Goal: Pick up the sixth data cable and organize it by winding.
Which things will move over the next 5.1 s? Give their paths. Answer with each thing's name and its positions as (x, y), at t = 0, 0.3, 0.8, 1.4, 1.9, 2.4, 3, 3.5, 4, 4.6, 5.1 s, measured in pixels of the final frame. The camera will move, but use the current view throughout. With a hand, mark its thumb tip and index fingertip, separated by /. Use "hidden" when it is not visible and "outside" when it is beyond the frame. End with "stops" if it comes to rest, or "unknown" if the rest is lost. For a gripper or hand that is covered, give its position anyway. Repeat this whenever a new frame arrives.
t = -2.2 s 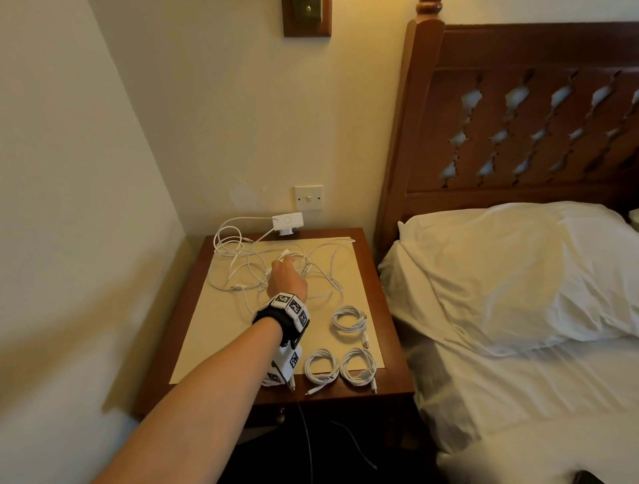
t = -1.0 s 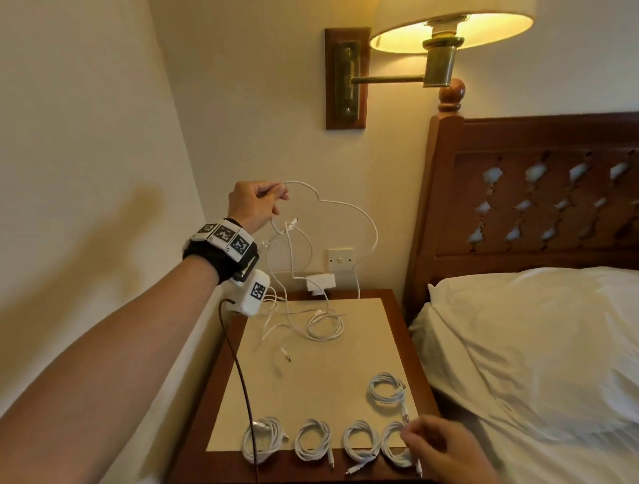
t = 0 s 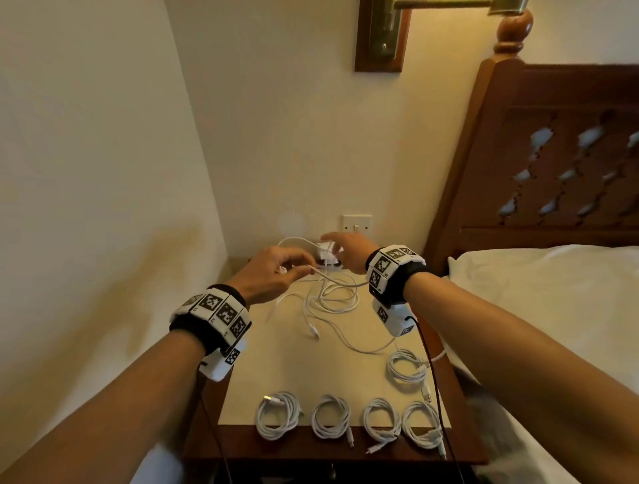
white data cable: (324, 273) (321, 275) (343, 219) (356, 164) (318, 164) (324, 154) (329, 207) (337, 176) (323, 111) outside outside
left hand: (309, 269)/(315, 270) (306, 267)/(310, 269) (281, 276)/(274, 288) (248, 250)/(259, 265) (242, 44)/(260, 66) outside/(251, 13) (244, 218)/(245, 203) (324, 163)/(319, 163) (251, 17)/(261, 36) outside outside
right hand: (341, 253)/(324, 243) (346, 260)/(330, 250) (374, 210)/(371, 213) (418, 89)/(416, 98) (405, 250)/(402, 263) (348, 258)/(333, 256) (355, 180)/(346, 190) (357, 217)/(351, 224) (340, 244)/(343, 215) (337, 159)/(329, 166) outside

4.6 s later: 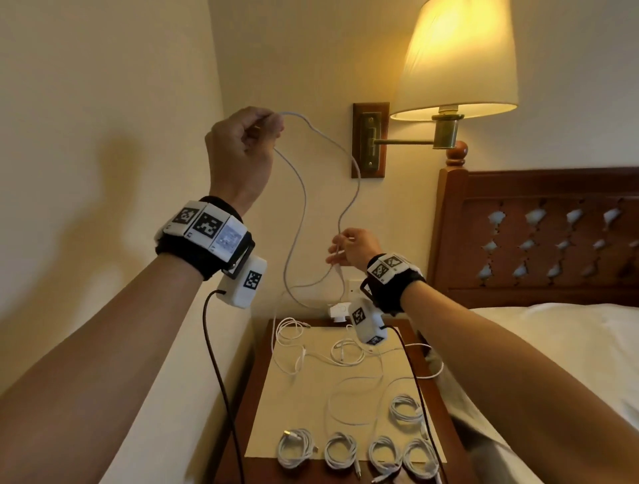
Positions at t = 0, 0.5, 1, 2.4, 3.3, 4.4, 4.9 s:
white data cable: (354, 165) (316, 30) (347, 169) (334, 172) (374, 219) (360, 223) (347, 267)
left hand: (275, 115)/(282, 129) (245, 155)/(252, 172) (250, 226)/(260, 234) (338, 169)/(339, 189) (361, 215)/(367, 209) (318, 193)/(322, 212) (347, 224)/(364, 229)
right hand: (338, 240)/(333, 244) (387, 92)/(384, 94) (390, 238)/(386, 246) (341, 165)/(330, 184) (386, 201)/(388, 236) (405, 235)/(407, 266) (405, 258)/(400, 238)

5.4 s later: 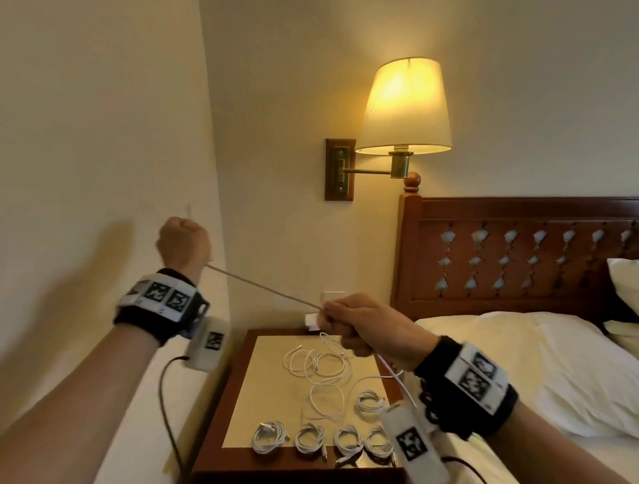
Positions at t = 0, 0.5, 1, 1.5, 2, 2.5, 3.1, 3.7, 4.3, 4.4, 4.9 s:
white data cable: (275, 291) (286, 251) (292, 280) (316, 264) (325, 265) (312, 273) (325, 275) (342, 268) (338, 261) (340, 263) (368, 286)
left hand: (190, 228)/(199, 235) (273, 217)/(278, 228) (235, 255)/(225, 286) (297, 254)/(299, 265) (323, 261)/(322, 253) (262, 262)/(252, 265) (298, 263)/(298, 281) (323, 269)/(325, 258) (322, 277)/(324, 297) (315, 306)/(319, 324) (326, 301)/(309, 329)
right hand: (328, 298)/(322, 325) (301, 240)/(303, 267) (352, 266)/(360, 290) (333, 256)/(340, 281) (333, 253)/(335, 278) (370, 273)/(374, 297) (355, 276)/(359, 300) (368, 249)/(370, 270) (374, 250)/(371, 264) (387, 244)/(381, 254) (377, 253)/(362, 269)

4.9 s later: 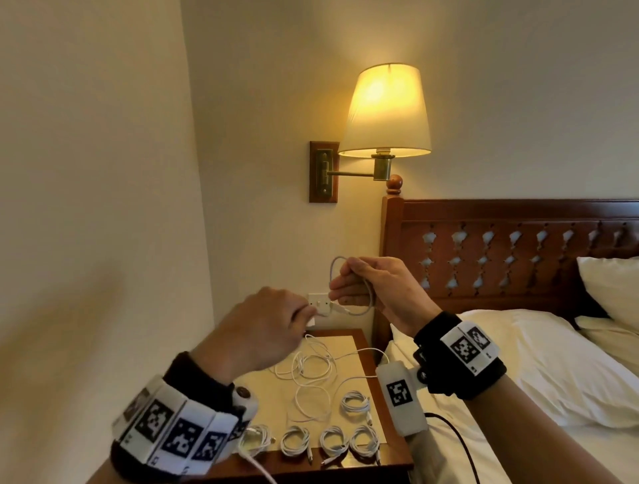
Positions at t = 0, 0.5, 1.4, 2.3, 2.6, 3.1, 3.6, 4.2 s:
white data cable: (349, 286) (357, 308) (335, 270) (344, 286) (334, 287) (365, 273) (350, 282) (337, 295)
left hand: (308, 302)/(291, 331) (351, 289)/(339, 305) (302, 273)/(307, 295) (331, 258)/(323, 280) (323, 249)/(316, 274) (291, 320)/(287, 344) (353, 313)/(343, 331) (338, 267)/(318, 285)
right hand: (358, 254)/(343, 270) (347, 274)/(330, 294) (359, 243)/(353, 249) (342, 260)/(328, 281) (345, 263)/(328, 280) (383, 246)/(376, 253) (352, 255)/(340, 274) (344, 264)/(329, 286)

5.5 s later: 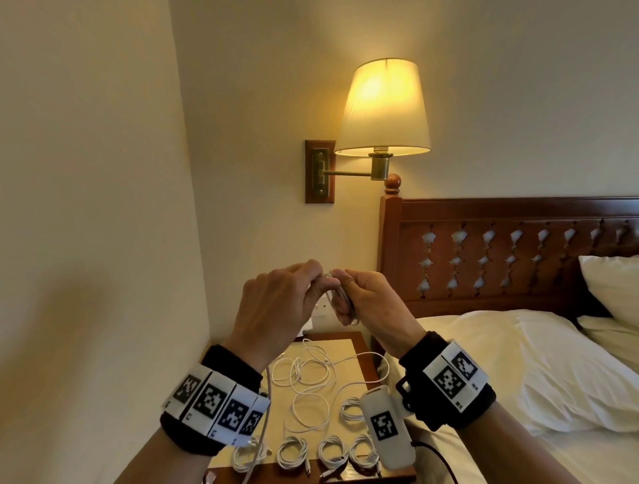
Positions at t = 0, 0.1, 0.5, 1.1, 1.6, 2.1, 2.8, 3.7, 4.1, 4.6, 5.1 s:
white data cable: (341, 299) (339, 304) (343, 297) (345, 297) (336, 312) (333, 312) (317, 302) (308, 303) (320, 305) (356, 279) (335, 297)
left hand: (337, 281)/(318, 290) (333, 280)/(313, 289) (287, 293)/(280, 314) (345, 315)/(342, 317) (333, 288)/(332, 285) (324, 274)/(334, 297) (305, 276)/(308, 302) (291, 268)/(294, 300) (300, 273)/(311, 301) (261, 307)/(265, 321) (327, 294)/(321, 308)
right hand: (338, 267)/(329, 295) (340, 269)/(326, 296) (371, 263)/(362, 274) (344, 269)/(332, 295) (340, 275)/(329, 300) (336, 268)/(325, 289) (329, 297)/(330, 300) (331, 333)/(335, 305) (335, 294)/(322, 304) (381, 259)/(371, 267) (338, 278)/(324, 295)

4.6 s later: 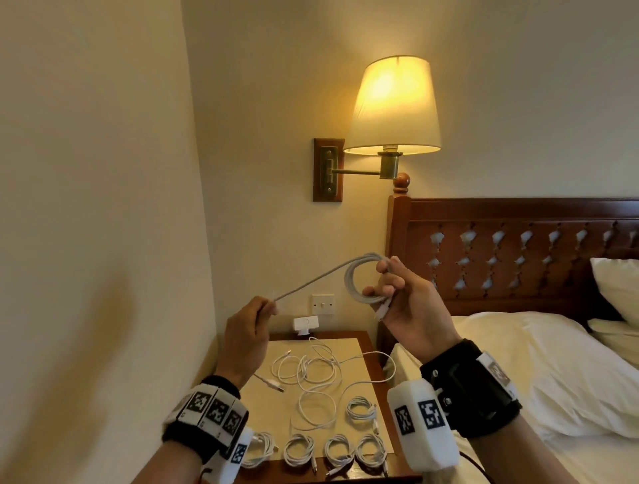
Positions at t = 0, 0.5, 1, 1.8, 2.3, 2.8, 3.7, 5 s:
white data cable: (366, 278) (347, 296) (343, 308) (334, 299) (353, 284) (342, 279) (328, 286) (330, 278)
left hand: (271, 305)/(275, 319) (339, 293)/(333, 306) (320, 285)/(319, 291) (312, 284)/(335, 294) (304, 297)/(311, 296) (289, 295)/(294, 295) (328, 287)/(335, 304) (320, 278)/(321, 296)
right hand: (394, 258)/(383, 266) (350, 277)/(335, 294) (356, 272)/(348, 295) (352, 269)/(343, 286) (368, 262)/(356, 277) (359, 250)/(352, 268) (345, 261)/(340, 278) (354, 251)/(340, 269)

